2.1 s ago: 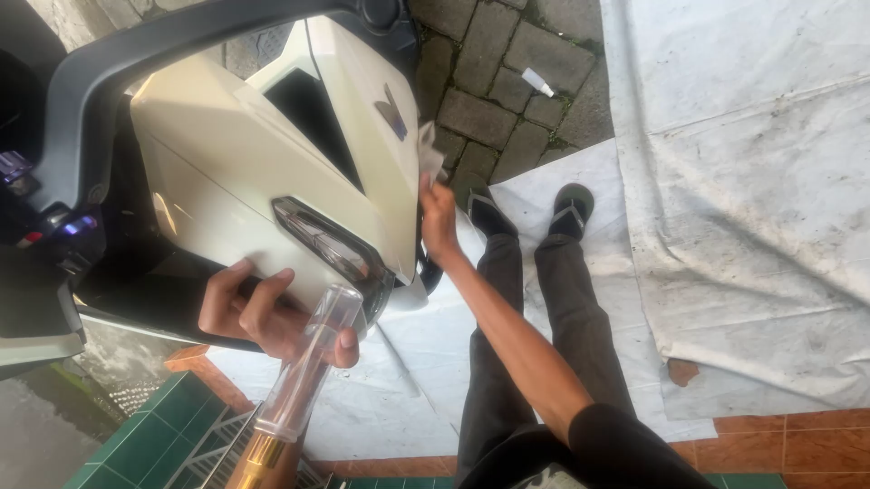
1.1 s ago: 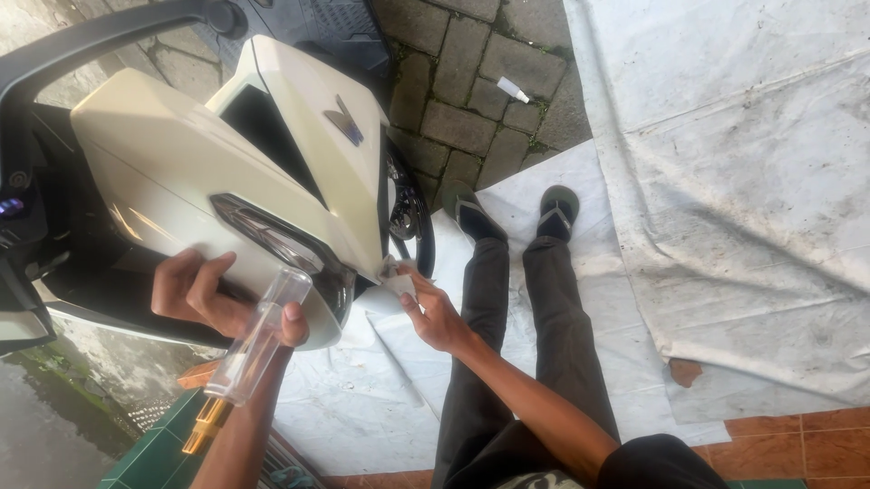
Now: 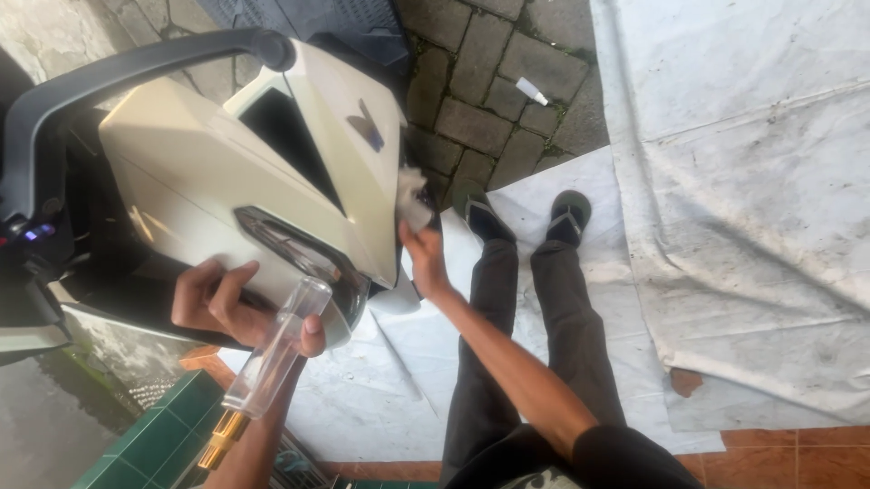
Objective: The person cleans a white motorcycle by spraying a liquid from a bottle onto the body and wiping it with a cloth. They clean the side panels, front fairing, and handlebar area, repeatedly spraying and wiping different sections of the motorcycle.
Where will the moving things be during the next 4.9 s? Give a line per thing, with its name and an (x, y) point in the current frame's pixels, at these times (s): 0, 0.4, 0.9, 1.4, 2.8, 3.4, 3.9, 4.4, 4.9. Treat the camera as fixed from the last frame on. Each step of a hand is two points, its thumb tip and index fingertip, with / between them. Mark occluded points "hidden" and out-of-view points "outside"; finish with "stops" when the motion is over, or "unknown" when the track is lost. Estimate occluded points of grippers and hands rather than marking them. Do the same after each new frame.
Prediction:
clear spray bottle with gold nozzle: (269, 364) (267, 361) (273, 365) (283, 371) (295, 380) (295, 382) (305, 386) (312, 378) (312, 389)
small grey cloth: (415, 200) (410, 268) (462, 240) (395, 81) (422, 284) (420, 131) (411, 109) (441, 141) (450, 125)
left hand: (314, 310)/(247, 264) (312, 310)/(248, 268) (315, 309)/(252, 270) (326, 314)/(265, 276) (342, 329)/(279, 281) (345, 329)/(280, 279) (349, 334)/(287, 283) (363, 328)/(297, 279) (372, 341)/(297, 282)
right hand: (402, 230)/(383, 225) (399, 296)/(398, 282) (448, 246)/(453, 244) (384, 99)/(377, 119) (414, 309)/(405, 276) (413, 141)/(410, 180) (386, 112)/(401, 153) (428, 152)/(409, 174) (439, 129)/(422, 143)

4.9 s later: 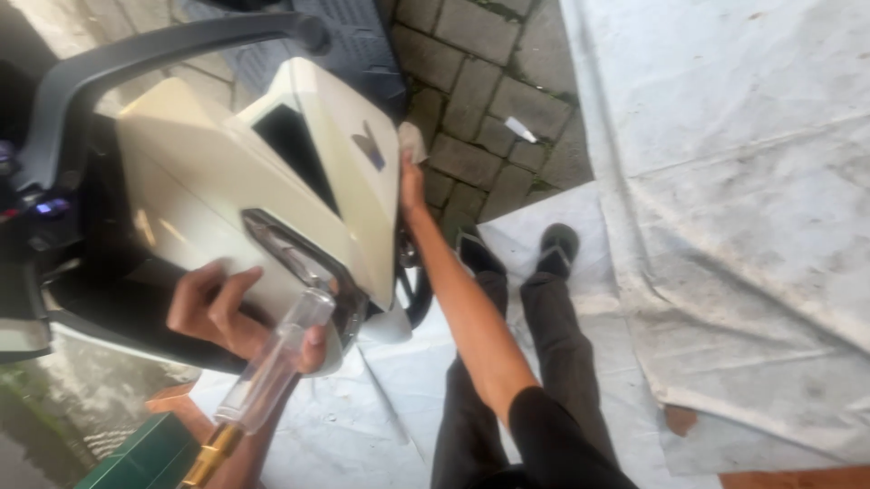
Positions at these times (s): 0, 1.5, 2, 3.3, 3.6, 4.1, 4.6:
clear spray bottle with gold nozzle: (266, 374) (278, 363) (281, 361) (282, 350) (299, 319) (364, 326) (397, 296)
small grey cloth: (411, 143) (366, 200) (351, 243) (446, 336) (491, 334) (650, 349) (683, 293)
left hand: (331, 323)/(255, 266) (333, 311)/(251, 259) (337, 312)/(257, 261) (340, 301)/(262, 241) (348, 279)/(283, 219) (401, 300)/(333, 272) (433, 309)/(383, 272)
right hand: (399, 144)/(384, 160) (358, 230)/(336, 259) (333, 277)/(328, 285) (452, 321)/(451, 342) (481, 332)/(493, 317) (643, 338)/(672, 319) (676, 282)/(702, 257)

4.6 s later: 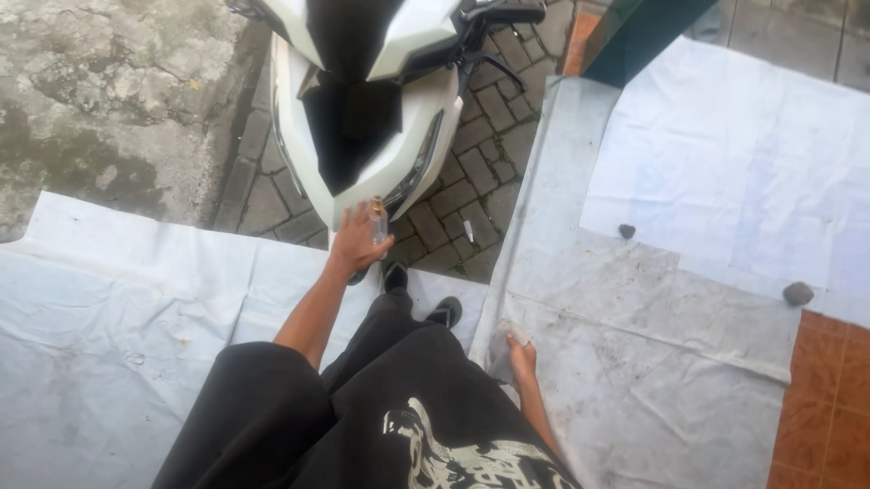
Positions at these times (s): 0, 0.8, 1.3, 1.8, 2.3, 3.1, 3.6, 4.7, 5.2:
clear spray bottle with gold nozzle: (378, 223) (391, 221) (326, 326) (344, 306) (343, 304) (341, 309) (348, 323) (310, 238) (290, 184)
small grey cloth: (504, 350) (504, 246) (398, 179) (375, 199) (382, 215) (362, 196) (450, 295) (435, 131) (376, 141)
left hand: (395, 240)/(379, 207) (410, 237)/(400, 214) (353, 321)/(359, 302) (370, 303)/(378, 281) (370, 303)/(378, 285) (367, 308)/(375, 295) (375, 321)/(377, 306) (330, 239)/(337, 229) (314, 186)/(321, 162)
right hand: (506, 332)/(519, 336) (493, 249)/(513, 245) (376, 186)/(359, 173) (385, 199)/(368, 175) (373, 228)/(352, 215) (369, 201)/(354, 183) (448, 285)/(450, 283) (401, 143)/(405, 114) (359, 152)/(336, 119)

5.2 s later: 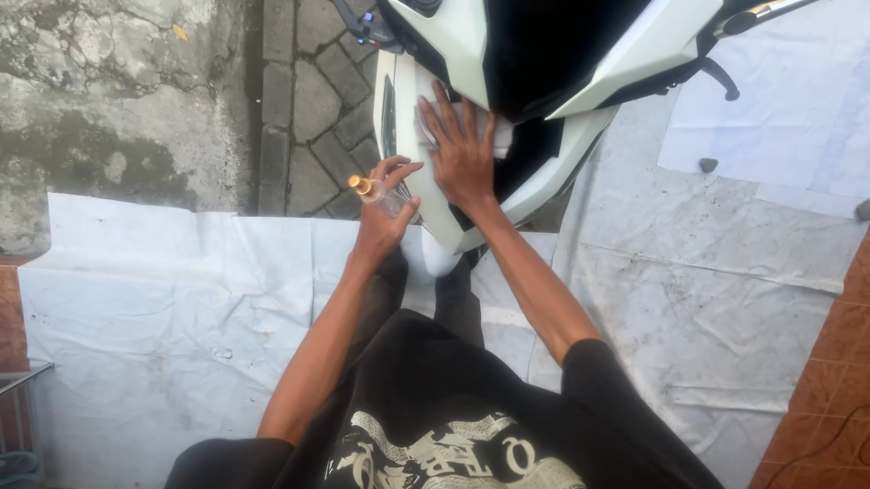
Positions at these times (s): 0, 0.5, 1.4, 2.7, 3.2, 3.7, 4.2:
clear spray bottle with gold nozzle: (383, 198) (378, 214) (385, 224) (385, 233) (388, 238) (405, 228) (449, 208)
small grey cloth: (469, 132) (481, 118) (423, 85) (519, 110) (447, 253) (463, 235) (496, 196)
left hand: (421, 204)/(422, 168) (410, 218)/(414, 194) (417, 232)/(422, 211) (417, 237)/(421, 216) (421, 246)/(424, 226) (434, 249)/(440, 226) (486, 232)/(497, 205)
right hand: (439, 142)/(421, 100) (447, 125)/(446, 87) (391, 97)/(380, 55) (492, 126)/(497, 89) (445, 278)/(432, 251) (473, 228)/(481, 256) (513, 193)/(500, 169)

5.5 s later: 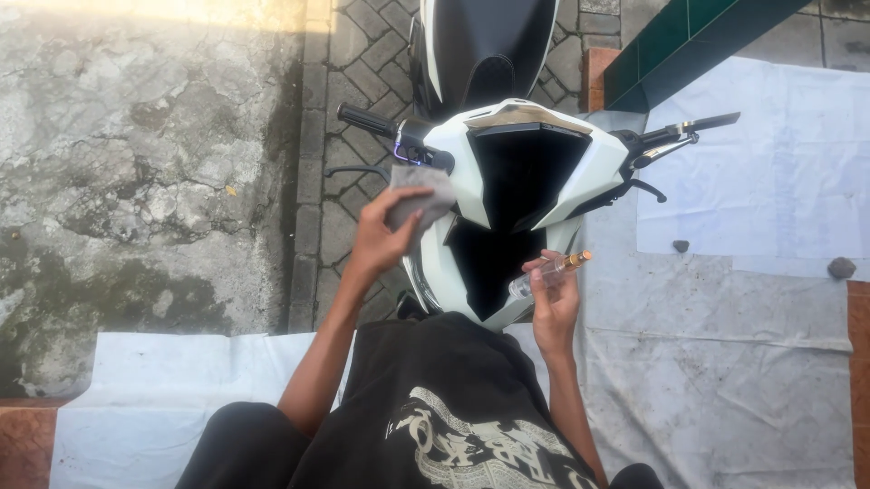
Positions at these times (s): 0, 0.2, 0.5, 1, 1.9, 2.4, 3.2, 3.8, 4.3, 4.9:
clear spray bottle with gold nozzle: (546, 274) (542, 272) (552, 272) (562, 249) (609, 241) (598, 250) (519, 284) (541, 272) (621, 218) (614, 207)
small grey cloth: (421, 194) (410, 153) (414, 152) (400, 140) (374, 146) (389, 144) (394, 141) stops
left hand: (424, 213)/(431, 191) (412, 155)/(416, 120) (416, 154)/(415, 113) (392, 116)/(409, 103) (383, 99)/(384, 116) (397, 97)/(394, 119) stops
right hand: (534, 271)/(542, 254) (530, 268)/(541, 250) (542, 267)/(560, 248) (555, 245)/(585, 208) (645, 238)/(653, 175) (592, 248)/(660, 181) (508, 264)/(557, 214) (528, 272)/(562, 233) (615, 216)/(637, 177) (606, 203)/(637, 169)

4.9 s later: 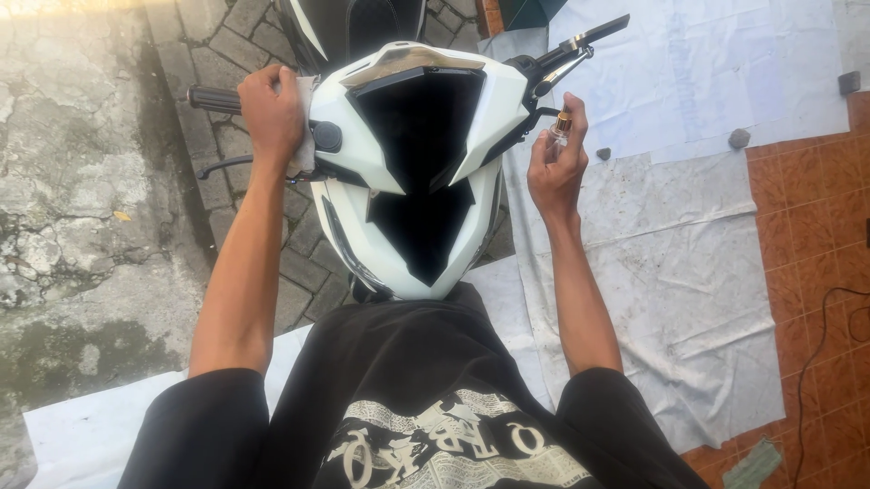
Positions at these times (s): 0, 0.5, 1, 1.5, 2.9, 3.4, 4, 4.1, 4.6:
clear spray bottle with gold nozzle: (557, 140) (497, 194) (513, 148) (490, 126) (364, 175) (378, 181) (430, 191) (476, 171) (448, 253)
small grey cloth: (303, 126) (307, 117) (307, 117) (303, 118) (202, 278) (215, 264) (277, 262) (302, 271) (389, 288)
left hand: (286, 72)/(294, 95) (290, 65)/(304, 77) (290, 65)/(301, 84) (284, 62)/(293, 80) (141, 250)/(176, 261) (203, 249)/(181, 247) (304, 271)/(268, 234) (324, 282)/(292, 245) (407, 293)/(369, 271)
right hand: (548, 136)/(573, 94) (492, 197)/(494, 157) (500, 146)/(517, 109) (477, 122)/(485, 86) (377, 180)/(329, 161) (382, 185)/(353, 157) (425, 196)/(411, 164) (464, 170)/(467, 136) (432, 264)/(446, 210)

